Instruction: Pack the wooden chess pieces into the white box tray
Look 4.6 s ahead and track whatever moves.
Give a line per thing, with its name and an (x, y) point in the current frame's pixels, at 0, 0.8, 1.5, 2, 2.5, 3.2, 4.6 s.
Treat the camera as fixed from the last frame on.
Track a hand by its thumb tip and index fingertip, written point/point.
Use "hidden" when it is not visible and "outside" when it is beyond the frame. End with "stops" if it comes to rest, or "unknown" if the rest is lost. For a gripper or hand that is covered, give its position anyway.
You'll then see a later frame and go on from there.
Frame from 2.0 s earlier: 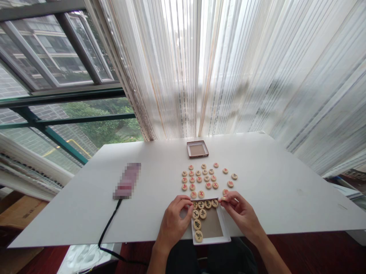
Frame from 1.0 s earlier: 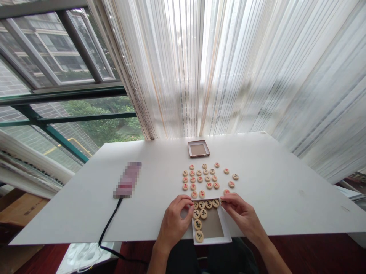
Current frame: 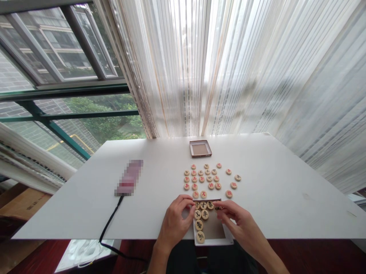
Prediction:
round wooden chess piece with black character: (218, 208) (214, 216) stops
left hand: (194, 206)/(197, 207) (194, 206)/(197, 206) (193, 206)/(197, 207) (194, 206)/(197, 207) (194, 206)/(197, 207) (202, 215)/(204, 212) (216, 172)/(216, 172)
right hand: (218, 210)/(212, 204) (215, 213)/(213, 215) (216, 214)/(215, 217) (218, 219)/(215, 219) (215, 218)/(214, 217) (245, 182)/(243, 177) (247, 187)/(242, 184)

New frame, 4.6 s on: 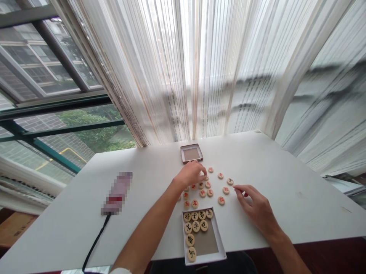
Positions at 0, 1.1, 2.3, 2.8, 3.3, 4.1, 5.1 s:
round wooden chess piece with black character: (205, 177) (213, 199) (217, 213) (202, 217) (203, 216) (202, 213) (199, 218)
left hand: (207, 178)/(208, 177) (214, 205)/(215, 196) (183, 219)/(186, 216) (200, 227)/(201, 215) (202, 220)/(204, 212) (197, 220)/(199, 211) (195, 225)/(197, 215)
right hand: (238, 192)/(234, 188) (218, 202)/(217, 198) (218, 218)/(214, 207) (205, 224)/(197, 208) (208, 222)/(200, 209) (205, 219)/(200, 209) (203, 224)/(199, 217)

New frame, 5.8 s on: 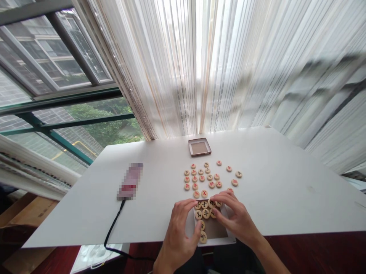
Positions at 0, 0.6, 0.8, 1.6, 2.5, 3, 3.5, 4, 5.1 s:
left hand: (197, 221)/(199, 203) (199, 223)/(195, 203) (201, 228)/(195, 202) (204, 206)/(205, 198) (207, 210)/(209, 200) (200, 214)/(202, 213) (201, 216)/(203, 214) (198, 224)/(201, 221) (201, 223)/(202, 220)

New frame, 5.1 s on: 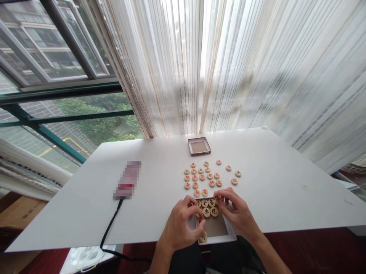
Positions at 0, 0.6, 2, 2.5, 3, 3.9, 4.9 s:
round wooden chess piece with black character: (218, 199) (221, 199) (220, 196) (220, 203) (221, 206) (209, 224) (208, 222)
left hand: (201, 222)/(203, 219) (200, 212)/(203, 211) (197, 214)/(203, 212) (199, 212)/(203, 211) (199, 211)/(202, 211) (200, 219)/(204, 214) (199, 214)/(203, 212)
right hand: (219, 200)/(214, 194) (220, 199)/(215, 192) (222, 197)/(219, 192) (222, 208)/(220, 200) (223, 209)/(220, 204) (211, 220)/(209, 226) (223, 215)/(222, 219)

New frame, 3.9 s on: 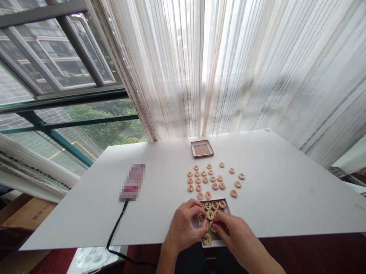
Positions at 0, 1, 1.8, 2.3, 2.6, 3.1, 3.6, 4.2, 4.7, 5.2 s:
round wooden chess piece with black character: (204, 174) (204, 174) (204, 174) (204, 174) (204, 174) (204, 174) (204, 173) (206, 169) (209, 166) (237, 208)
left hand: (204, 222)/(208, 217) (203, 217)/(206, 215) (198, 214)/(202, 213) (197, 213)/(202, 213) (196, 214)/(202, 213) (195, 206)/(201, 208) stops
right hand: (215, 223)/(213, 229) (226, 217)/(226, 221) (242, 201)/(238, 199) (241, 181)/(238, 176) (224, 167)/(219, 166) (210, 166)/(205, 167) (206, 172)/(203, 175) (203, 173)/(201, 173) (207, 171)/(203, 168) (238, 214)/(232, 203)

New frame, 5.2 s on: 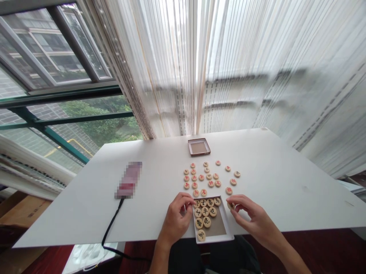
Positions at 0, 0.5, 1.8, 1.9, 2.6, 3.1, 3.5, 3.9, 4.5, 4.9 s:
round wooden chess piece with black character: (232, 205) (227, 206) (223, 206) (222, 206) (221, 209) stops
left hand: (191, 205)/(197, 203) (198, 207)/(203, 208) (214, 214)/(217, 213) (216, 213)/(219, 207) (221, 214)/(222, 206) (219, 216)/(221, 207) (222, 217)/(221, 208) (222, 217)/(219, 211) (194, 202)/(195, 206) (195, 207)/(195, 205)
right hand: (232, 211)/(226, 200) (226, 211)/(222, 202) (224, 209)/(221, 203) (225, 211)/(220, 202) (225, 211)/(220, 202) (228, 205)/(224, 203) (227, 208)/(225, 207) (225, 210)/(227, 214) (220, 217)/(219, 214) (216, 214)/(219, 216)

